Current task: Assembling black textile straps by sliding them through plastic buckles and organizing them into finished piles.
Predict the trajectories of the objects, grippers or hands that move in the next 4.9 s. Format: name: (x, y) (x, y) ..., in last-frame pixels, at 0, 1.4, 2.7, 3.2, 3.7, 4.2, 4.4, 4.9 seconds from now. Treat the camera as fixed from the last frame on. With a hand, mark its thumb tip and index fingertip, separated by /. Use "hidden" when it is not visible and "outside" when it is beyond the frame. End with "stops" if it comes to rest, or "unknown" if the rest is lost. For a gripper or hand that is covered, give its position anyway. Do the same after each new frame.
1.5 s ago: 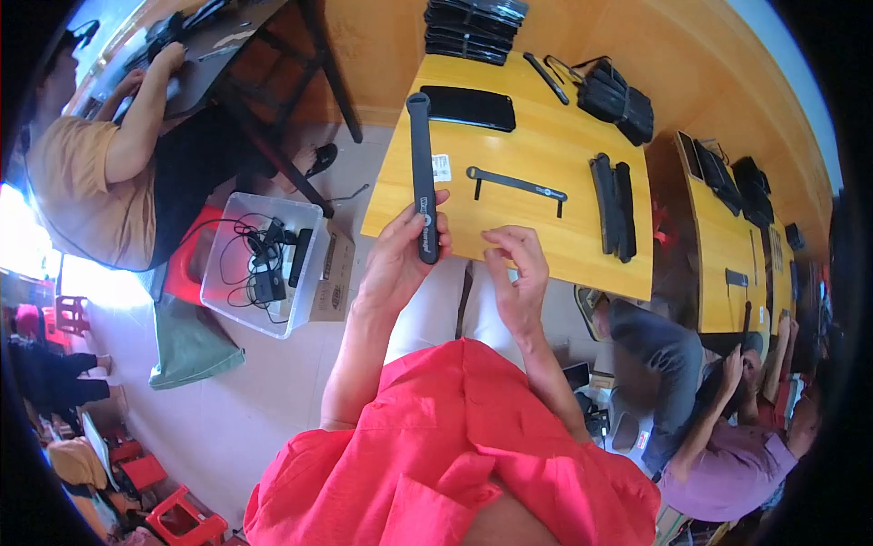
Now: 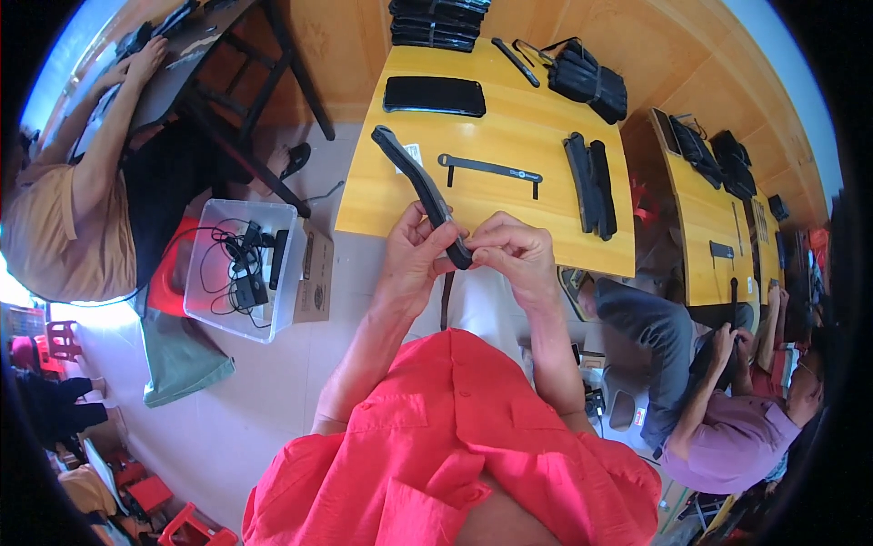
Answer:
stack of black hook-and-loop straps: (426, 191) (431, 203) (374, 261) (388, 187) stops
black strap with white logo: hidden hidden (663, 241) (597, 239) (551, 260) (495, 224) (488, 200) (486, 183)
left hand: (454, 226)/(443, 209) (461, 237)/(448, 222) (346, 309)/(359, 303) (398, 218)/(388, 205) (419, 207)/(399, 173) (453, 229)/(456, 222) (446, 193)/(445, 193) (437, 169)/(435, 170)
right hand: (472, 259)/(469, 242) (489, 238)/(485, 233) (721, 243)/(716, 239) (659, 251)/(654, 240) (583, 264)/(574, 259) (557, 226)/(551, 215) (548, 206)/(547, 200) (536, 191)/(539, 187)

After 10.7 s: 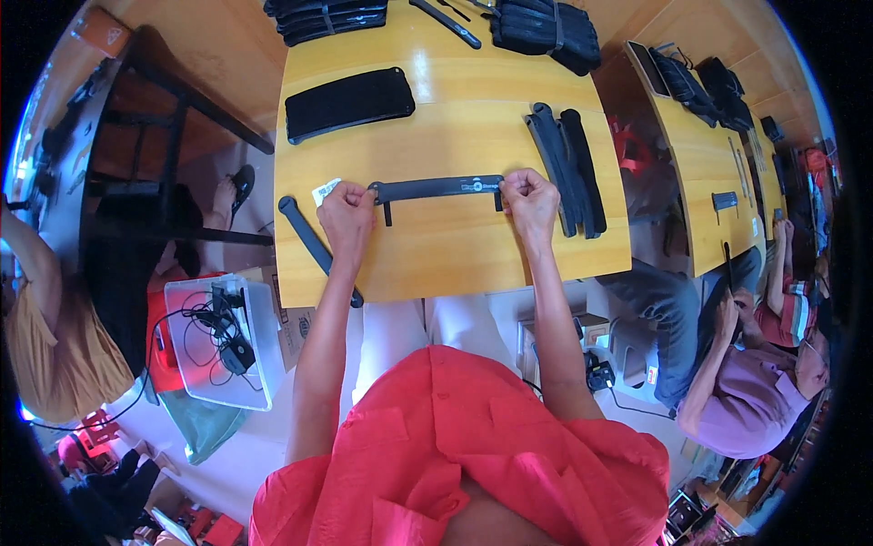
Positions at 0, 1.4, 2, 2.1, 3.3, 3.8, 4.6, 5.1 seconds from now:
stack of black hook-and-loop straps: (318, 250) (318, 250) (318, 250) (318, 250) (331, 278) (340, 283) (347, 285) (351, 285)
black strap with white logo: (438, 188) (433, 190) (428, 207) stops
left hand: (370, 191)/(366, 198) (438, 215)/(405, 173) (405, 235)/(385, 203) (398, 247)/(383, 218) (383, 312)/(397, 296) (410, 326)/(413, 307) (417, 330)/(421, 316) (421, 329)/(426, 307)
right hand: (504, 182)/(505, 182) (443, 212)/(457, 174) (518, 210)/(518, 200) (516, 214)/(515, 206) (430, 351)/(420, 340) (444, 353)/(434, 347) (445, 343)/(447, 347) (449, 351)/(443, 351)

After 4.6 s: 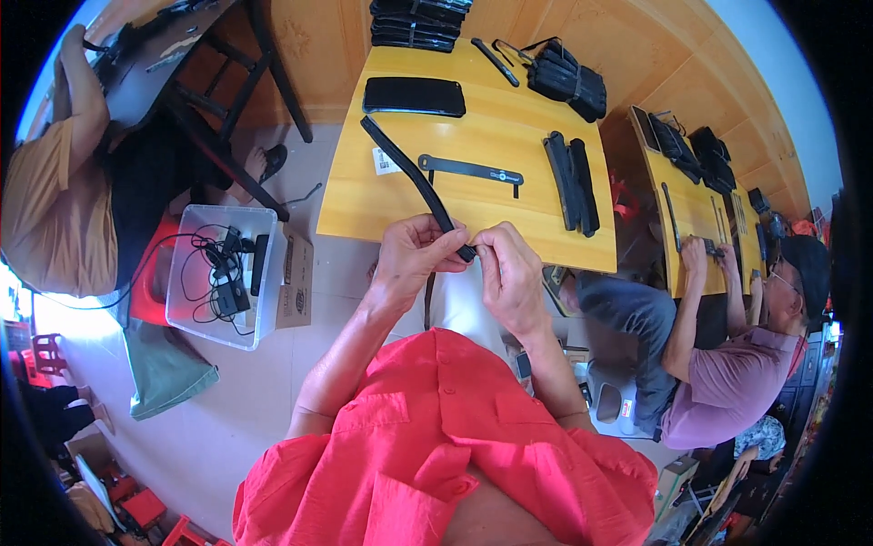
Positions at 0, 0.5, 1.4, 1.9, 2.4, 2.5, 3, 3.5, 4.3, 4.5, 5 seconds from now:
stack of black hook-and-loop straps: (419, 180) (421, 181) (435, 193) (474, 202) (478, 209) (482, 223) (449, 285) (345, 208) (355, 188) stops
black strap with white logo: hidden hidden hidden hidden hidden hidden (577, 238) (640, 249) (510, 297) (474, 279) (475, 223)
left hand: (462, 230)/(462, 229) (463, 232)/(465, 226) (471, 243)/(462, 252) (455, 269)/(439, 274) (459, 255)/(451, 289) (463, 263)/(450, 297) (375, 314)/(351, 341) (316, 256)/(322, 288) (411, 242)/(405, 210) (481, 293)/(485, 270) (420, 215)/(421, 218)
right hand: (481, 245)/(484, 245) (483, 253)/(482, 245) (482, 245)/(482, 242) (473, 269)/(467, 265) (470, 258)/(479, 268) (483, 252)/(486, 271) (629, 205)/(622, 210) (700, 215)/(690, 228) (523, 293)/(516, 285) (512, 270)/(506, 255) (534, 226)/(536, 223)

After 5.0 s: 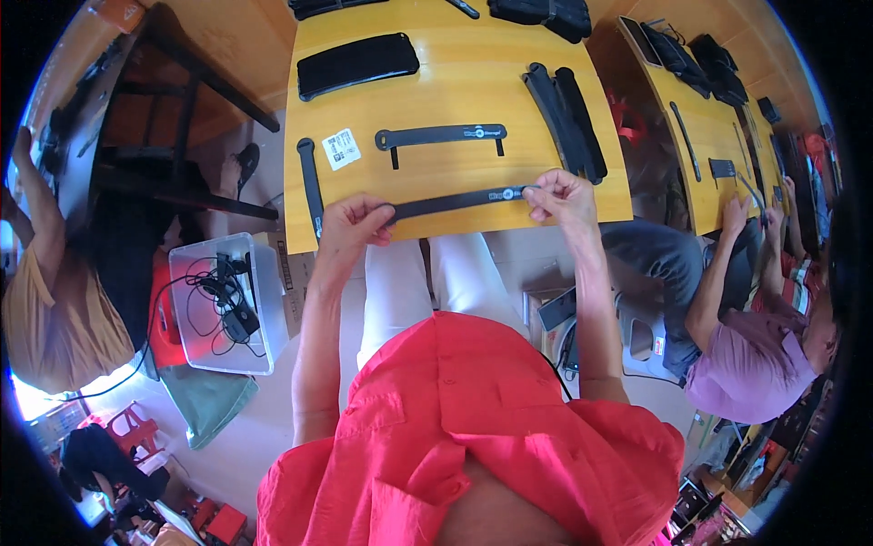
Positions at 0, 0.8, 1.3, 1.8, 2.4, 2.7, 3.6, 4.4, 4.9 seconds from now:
black strap with white logo: (456, 202) (441, 142) stops
left hand: (388, 210)/(391, 210) (375, 155)/(375, 150) stops
right hand: (527, 190)/(529, 184) (508, 141)/(509, 138) stops

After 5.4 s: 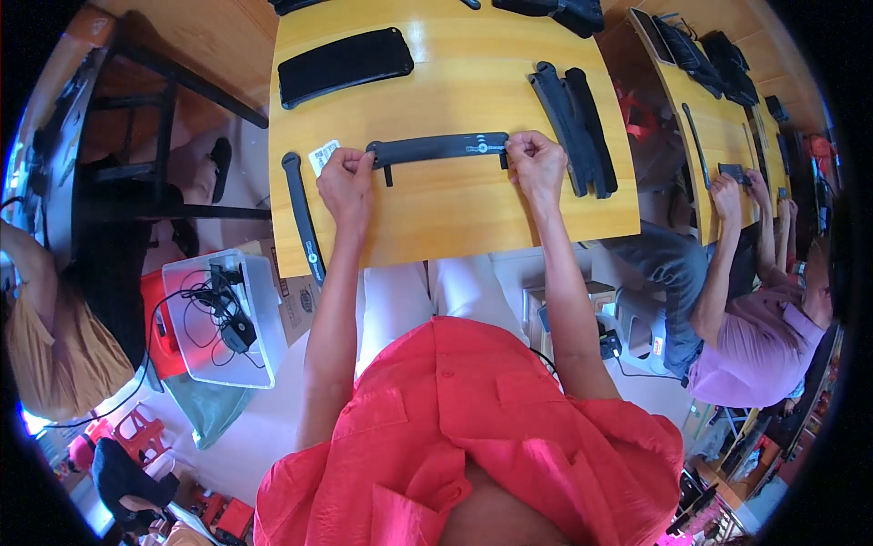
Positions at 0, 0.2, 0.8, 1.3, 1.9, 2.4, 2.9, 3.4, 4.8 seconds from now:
stack of black hook-and-loop straps: (303, 217) (303, 217) (303, 217) (303, 217) (303, 217) (303, 217) (303, 217) (317, 221) (358, 237)
left hand: (369, 155)/(362, 160) (369, 152)/(361, 157) (440, 193)/(417, 149) (455, 195)/(424, 148) (455, 194)/(431, 148) (454, 193)/(429, 145) (366, 303)/(361, 286) (331, 304)/(343, 291) (443, 301)/(437, 276)
right hand: (511, 141)/(510, 144) (510, 142)/(509, 143) (471, 174)/(481, 143) (459, 180)/(470, 141) (454, 181)/(467, 141) (508, 167)/(525, 143) (379, 242)/(381, 208) (346, 264)/(346, 225) (470, 314)/(467, 309)

